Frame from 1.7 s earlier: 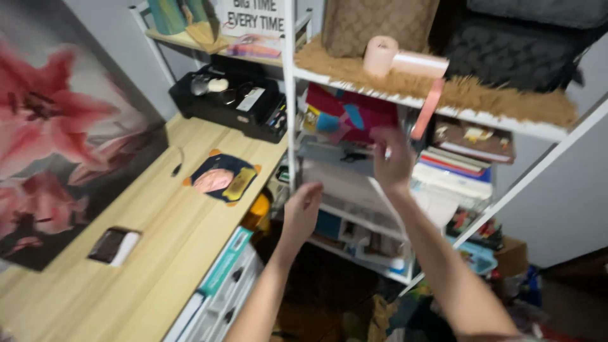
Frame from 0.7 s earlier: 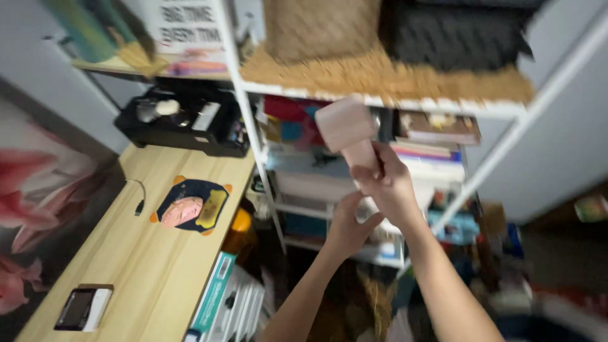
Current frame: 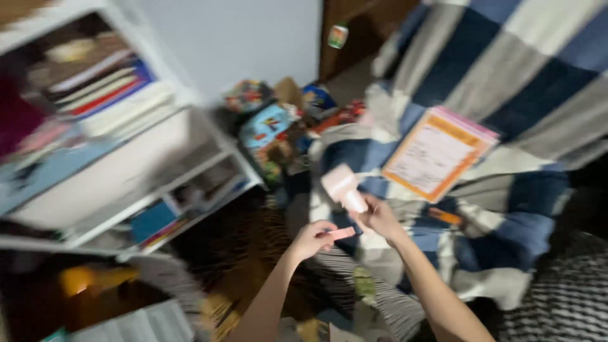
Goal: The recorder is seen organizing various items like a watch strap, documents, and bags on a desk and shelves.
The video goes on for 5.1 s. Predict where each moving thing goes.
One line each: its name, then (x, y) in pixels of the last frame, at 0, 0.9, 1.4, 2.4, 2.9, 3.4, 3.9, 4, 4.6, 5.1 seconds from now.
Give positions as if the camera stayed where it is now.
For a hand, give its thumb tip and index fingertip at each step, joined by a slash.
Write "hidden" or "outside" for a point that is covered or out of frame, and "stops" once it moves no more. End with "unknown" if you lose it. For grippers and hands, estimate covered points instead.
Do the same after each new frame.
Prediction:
pink handheld fan with strap: (348, 193) (397, 197) hidden hidden hidden hidden hidden (414, 209) stops
black patterned bag: outside outside outside outside outside outside (378, 129) (426, 134) (422, 162) (405, 167)
left hand: (334, 238)/(336, 230) (341, 220)/(340, 213) (189, 209)/(185, 202) outside outside outside (314, 148)/(290, 116) (361, 143)/(338, 109) (374, 162)/(358, 160) (364, 177)/(348, 168)
right hand: (351, 214)/(349, 202) (402, 201)/(396, 190) (216, 169)/(210, 168) outside outside (75, 179)/(101, 117) (384, 177)/(428, 158) (419, 177)/(461, 161) (420, 183)/(437, 180) (429, 188)/(449, 190)

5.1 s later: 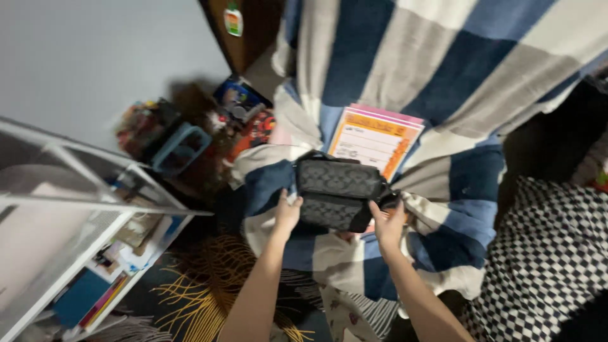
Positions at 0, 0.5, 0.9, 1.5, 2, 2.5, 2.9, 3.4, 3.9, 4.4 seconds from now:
tan patterned handbag: outside outside outside outside outside outside (79, 282) (406, 212) (395, 196) (404, 185)
left hand: (301, 197)/(282, 188) (121, 258)/(121, 244) outside unknown
right hand: (370, 202)/(392, 196) (185, 232)/(189, 212) outside unknown

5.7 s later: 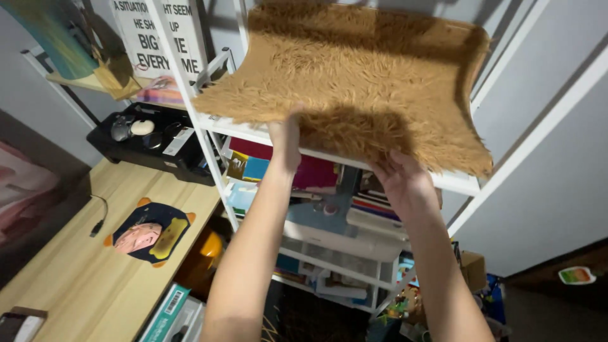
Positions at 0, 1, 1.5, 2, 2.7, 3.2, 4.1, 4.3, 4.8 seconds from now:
brown furry mat: (356, 90) (295, 156) (144, 339) outside outside outside stops
black and white digital clock: (19, 328) (19, 328) (19, 328) (19, 328) (19, 328) (13, 323) outside outside outside
left hand: (299, 104)/(285, 91) (168, 243)/(169, 224) outside unknown
right hand: (396, 153)/(392, 134) (337, 181)/(324, 163) (231, 288)/(214, 272) outside (73, 327)/(70, 323) outside/(21, 297) outside outside outside

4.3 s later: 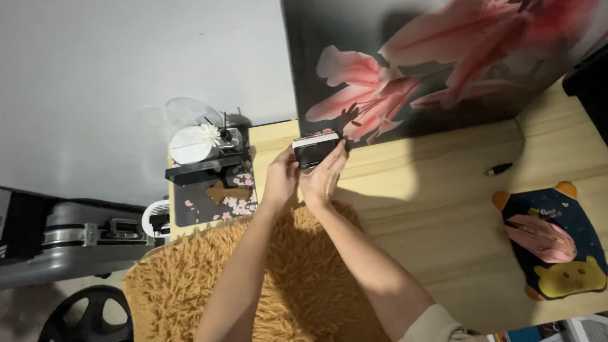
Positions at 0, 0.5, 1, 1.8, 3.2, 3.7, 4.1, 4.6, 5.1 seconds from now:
brown furry mat: (266, 285) (266, 285) (266, 285) (266, 285) outside outside hidden outside (437, 325)
navy cartoon mouse pad: (551, 242) (551, 242) (547, 248) (591, 203) (594, 199) stops
pink computer mouse: (541, 238) (541, 238) (533, 246) (584, 203) stops
left hand: (292, 165)/(298, 150) (323, 188)/(319, 174) (489, 235)/(485, 224) (378, 202)/(377, 194) outside unknown
right hand: (298, 164)/(346, 141) (367, 194)/(419, 173) (531, 282)/(595, 278) (552, 255)/(598, 243) outside outside unknown

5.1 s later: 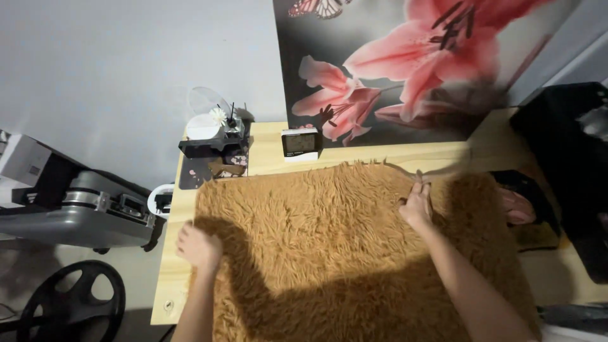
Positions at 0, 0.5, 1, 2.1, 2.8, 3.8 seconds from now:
brown furry mat: (356, 261) (333, 227) (333, 227) (333, 227) (410, 237) (389, 230)
black and white digital clock: (300, 144) (296, 146) (243, 163) (187, 184) (187, 184) hidden
left hand: (215, 233)/(195, 226) (278, 166)/(270, 149) (224, 180)/(220, 163) (202, 232)/(178, 241) (251, 216)/(235, 212) (481, 197)/(469, 178)
right hand: (401, 201)/(422, 171) (326, 168)/(326, 151) (264, 188)/(265, 162) (317, 209)/(313, 188) (518, 252)/(550, 251) (524, 245)/(537, 253)

